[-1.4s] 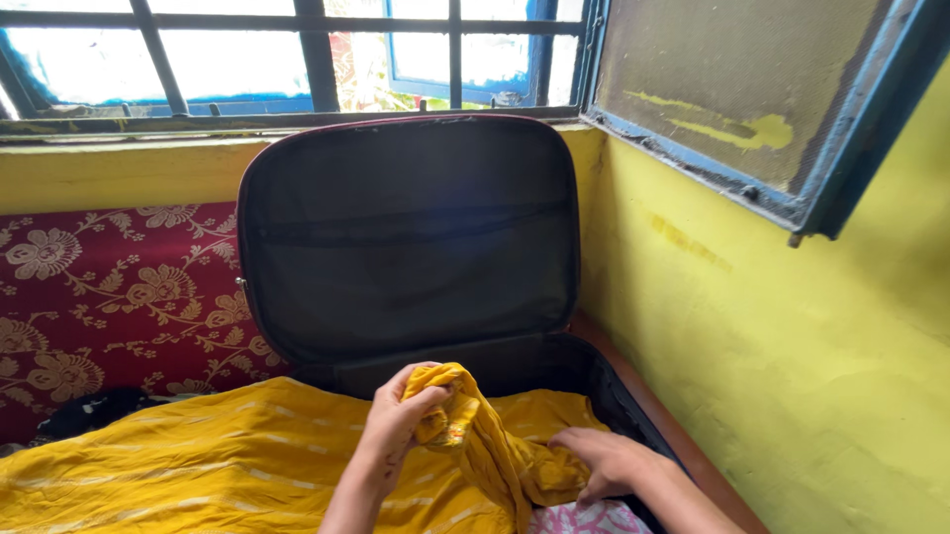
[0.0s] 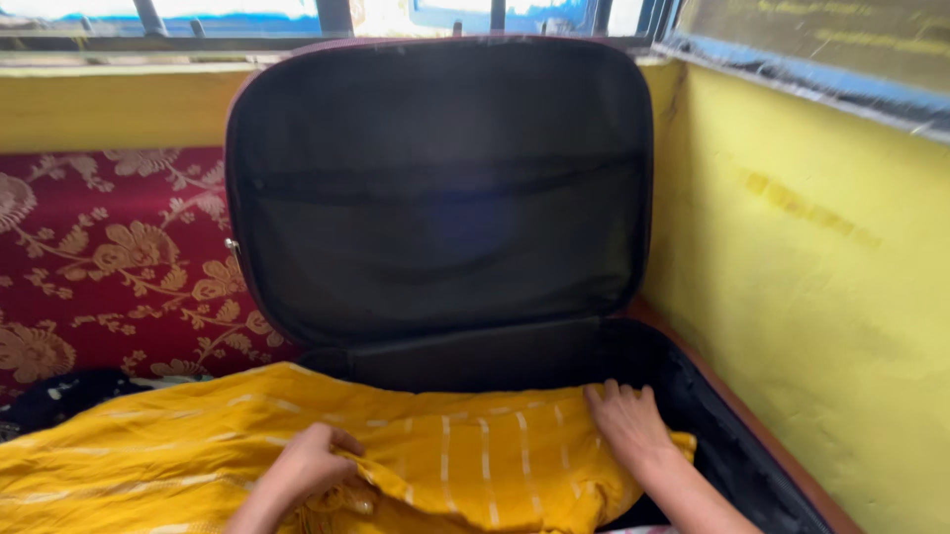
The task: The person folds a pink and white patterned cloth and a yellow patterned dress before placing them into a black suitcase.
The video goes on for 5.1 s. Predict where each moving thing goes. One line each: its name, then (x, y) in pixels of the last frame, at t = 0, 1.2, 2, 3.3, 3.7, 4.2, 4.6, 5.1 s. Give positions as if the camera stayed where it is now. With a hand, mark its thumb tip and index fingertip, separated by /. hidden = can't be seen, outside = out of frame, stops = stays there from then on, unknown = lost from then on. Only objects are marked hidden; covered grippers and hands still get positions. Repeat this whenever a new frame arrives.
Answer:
yellow patterned dress: (334, 445) (328, 468) (343, 466) (341, 470) (314, 466) (265, 470) (268, 477) (277, 480)
left hand: (348, 466)/(351, 447) (463, 524)/(422, 457) outside/(542, 465) (556, 510)/(536, 464) (477, 431)/(456, 424) (449, 465)/(435, 435) (436, 477)/(414, 470) (468, 496)/(432, 468)
right hand: (609, 413)/(598, 395) (575, 463)/(581, 408) (619, 429)/(606, 394) (626, 460)/(669, 419) (557, 452)/(559, 383) outside/(513, 454) (531, 512)/(533, 476) (556, 528)/(565, 482)

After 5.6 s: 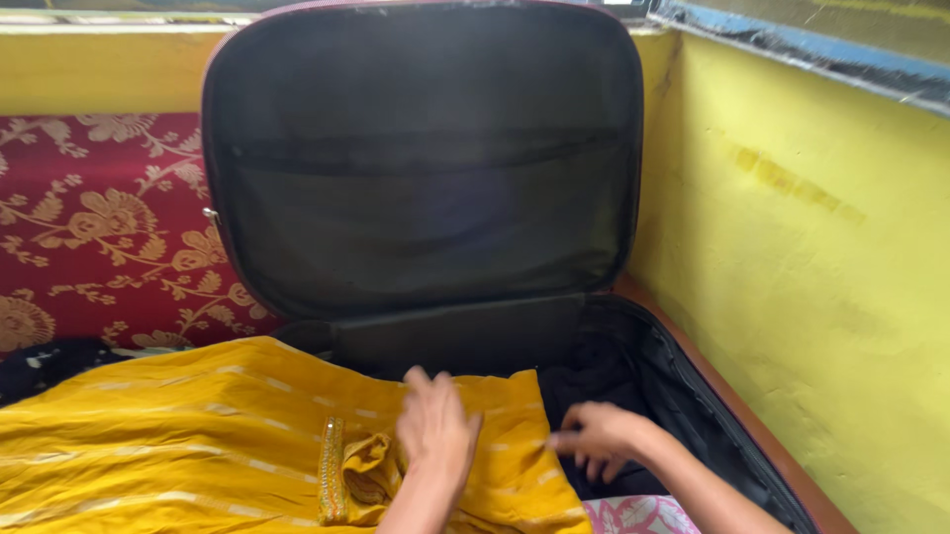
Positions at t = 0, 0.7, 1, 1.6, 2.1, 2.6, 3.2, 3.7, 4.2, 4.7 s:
yellow patterned dress: (282, 442) (338, 423) (319, 439) (277, 443) (266, 443) (228, 449) (133, 470) (151, 466) (164, 470) (129, 489)
left hand: (478, 421)/(446, 391) (525, 344)/(524, 348) (508, 388)/(506, 365) (502, 488)/(462, 421) (513, 441)/(489, 425) (487, 396)/(463, 412) (336, 408)/(338, 402) (343, 425)/(338, 395) (365, 439)/(351, 396) outside/(319, 447)
right hand: (553, 447)/(566, 435) (544, 468)/(550, 455) (540, 408)/(556, 387) (487, 465)/(501, 412) (533, 443)/(553, 445) (475, 457)/(471, 411) (357, 467)/(366, 416) (369, 432)/(371, 395) (375, 444)/(397, 391) outside/(396, 438)

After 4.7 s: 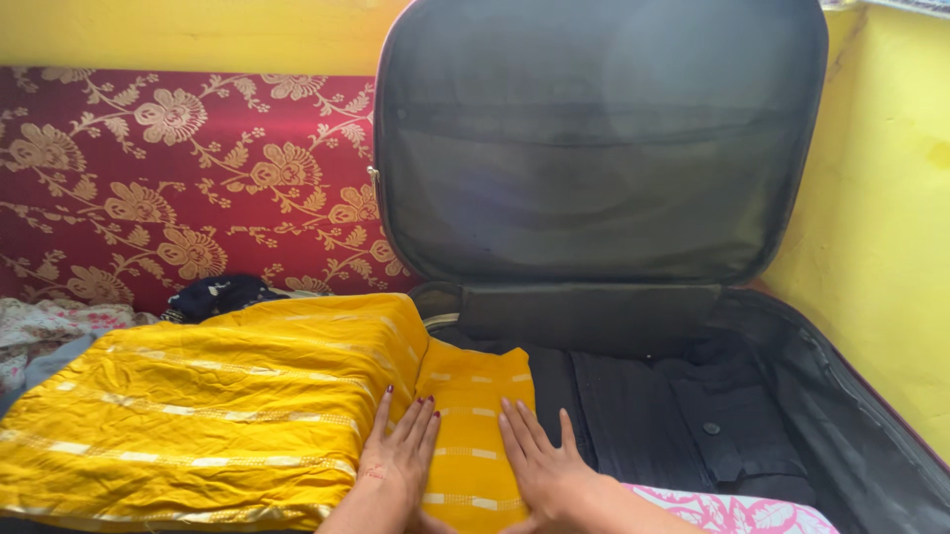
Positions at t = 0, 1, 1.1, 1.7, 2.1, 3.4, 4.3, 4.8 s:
yellow patterned dress: (275, 418) (254, 417) (266, 418) (386, 412) (481, 421) (426, 423) (425, 409) (427, 424)
left hand: (436, 516)/(433, 412) (475, 469)/(419, 417) (486, 467)/(428, 412) (614, 490)/(545, 418) (703, 485)/(632, 405) (516, 406)/(483, 381) (544, 440)/(521, 379) outside/(500, 439)
right hand: outside/(507, 416) (488, 436)/(481, 445) (500, 430)/(490, 431) (624, 433)/(622, 433) (712, 428)/(707, 434) (585, 442)/(585, 407) (525, 428)/(552, 369) outside/(557, 440)

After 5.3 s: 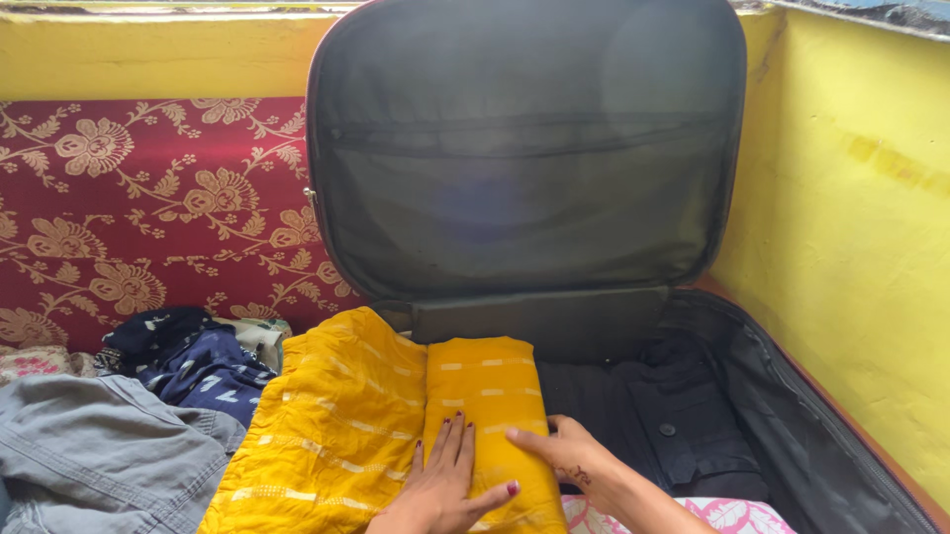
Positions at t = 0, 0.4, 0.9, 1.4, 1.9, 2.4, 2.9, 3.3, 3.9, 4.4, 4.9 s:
yellow patterned dress: (386, 430) (477, 424) (563, 421) (556, 425) (503, 426) (482, 424) (485, 410) (490, 422) (483, 434) (489, 429) (494, 419)
left hand: (510, 492)/(464, 423) (560, 441)/(514, 407) (632, 445)/(583, 408) (477, 486)/(416, 402) (488, 428)/(473, 402) (442, 450)/(417, 401) (492, 447)/(494, 387) (497, 438)/(465, 374) (443, 489)/(443, 440) (455, 468)/(412, 450) (458, 450)/(447, 417)
right hand: (514, 431)/(528, 434) (566, 418)/(558, 410) (663, 411)/(651, 393) (617, 406)/(616, 381) (534, 393)/(538, 372) (489, 500)/(497, 437) (504, 447)/(498, 405) (480, 429)/(492, 370) (543, 508)/(526, 437) (518, 430)/(536, 418) (511, 411)/(515, 374)

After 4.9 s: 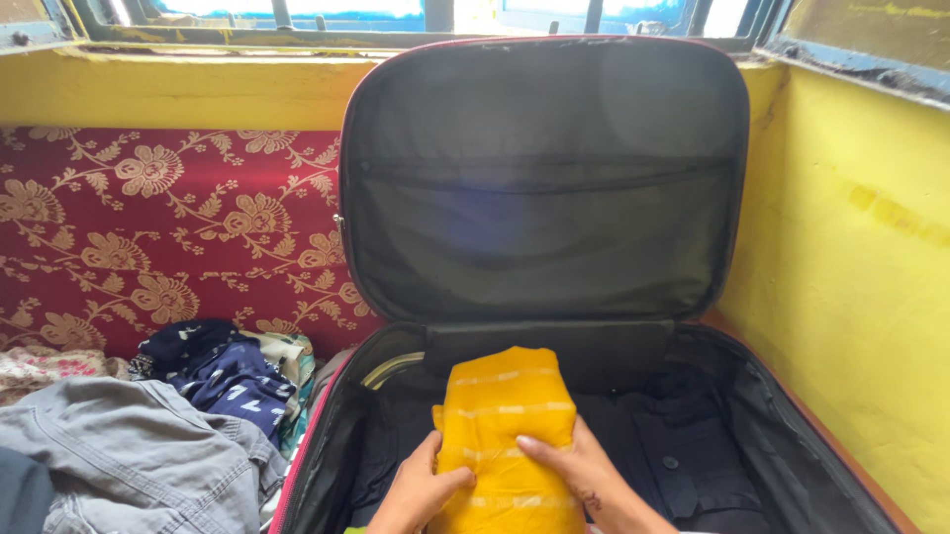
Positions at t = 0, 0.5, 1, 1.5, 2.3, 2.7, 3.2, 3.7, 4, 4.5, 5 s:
yellow patterned dress: (505, 445) (604, 432) (618, 468) (596, 379) (521, 445) (514, 438) (510, 442) stops
left hand: (470, 473)/(460, 440) (536, 419)/(479, 327) (591, 443)/(592, 390) (600, 304)/(585, 224) (450, 434)/(439, 411) (460, 435)/(442, 395) (474, 516)/(484, 444) (471, 483)/(491, 438) (473, 478)/(481, 472) (467, 522)/(465, 489) (462, 522)/(464, 492)
right hand: (522, 438)/(526, 404) (618, 431)/(606, 363) (630, 454)/(607, 372) (631, 444)/(624, 398) (577, 404)/(598, 385) (558, 437)/(562, 401) (555, 510)/(532, 449) (551, 495)/(525, 452) (564, 476)/(538, 457) (537, 528)/(519, 478) (542, 525)/(531, 491)

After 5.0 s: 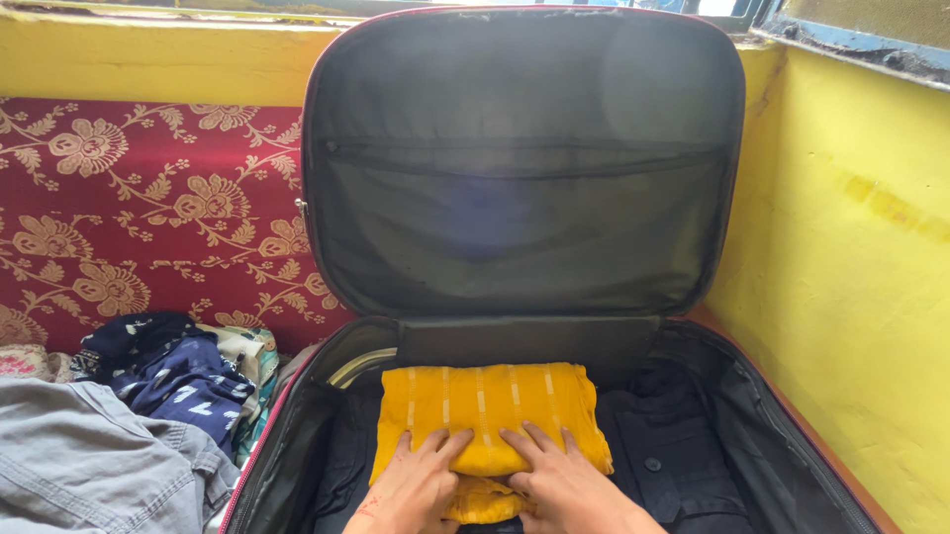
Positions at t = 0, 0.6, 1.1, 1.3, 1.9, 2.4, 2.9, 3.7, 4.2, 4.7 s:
yellow patterned dress: (491, 439) (493, 424) (495, 422) (495, 421) (493, 423) (493, 425) (487, 429) (500, 418) (498, 420) (501, 429)
left hand: (442, 524)/(444, 492) (453, 471)/(450, 462) (465, 452)/(456, 441) (471, 443)/(461, 434) (436, 429)/(440, 417) (438, 424)/(444, 411) (460, 503)/(436, 438) (503, 413)/(496, 381) (477, 412)/(436, 366) (458, 412)/(399, 383)
right hand: (528, 528)/(517, 490) (539, 467)/(536, 449) (544, 446)/(538, 429) (538, 450)/(536, 427) (544, 469)/(531, 431) (562, 431)/(542, 412) (560, 484)/(533, 461) (512, 413)/(516, 373) (530, 411)/(557, 365) (563, 400)/(612, 391)

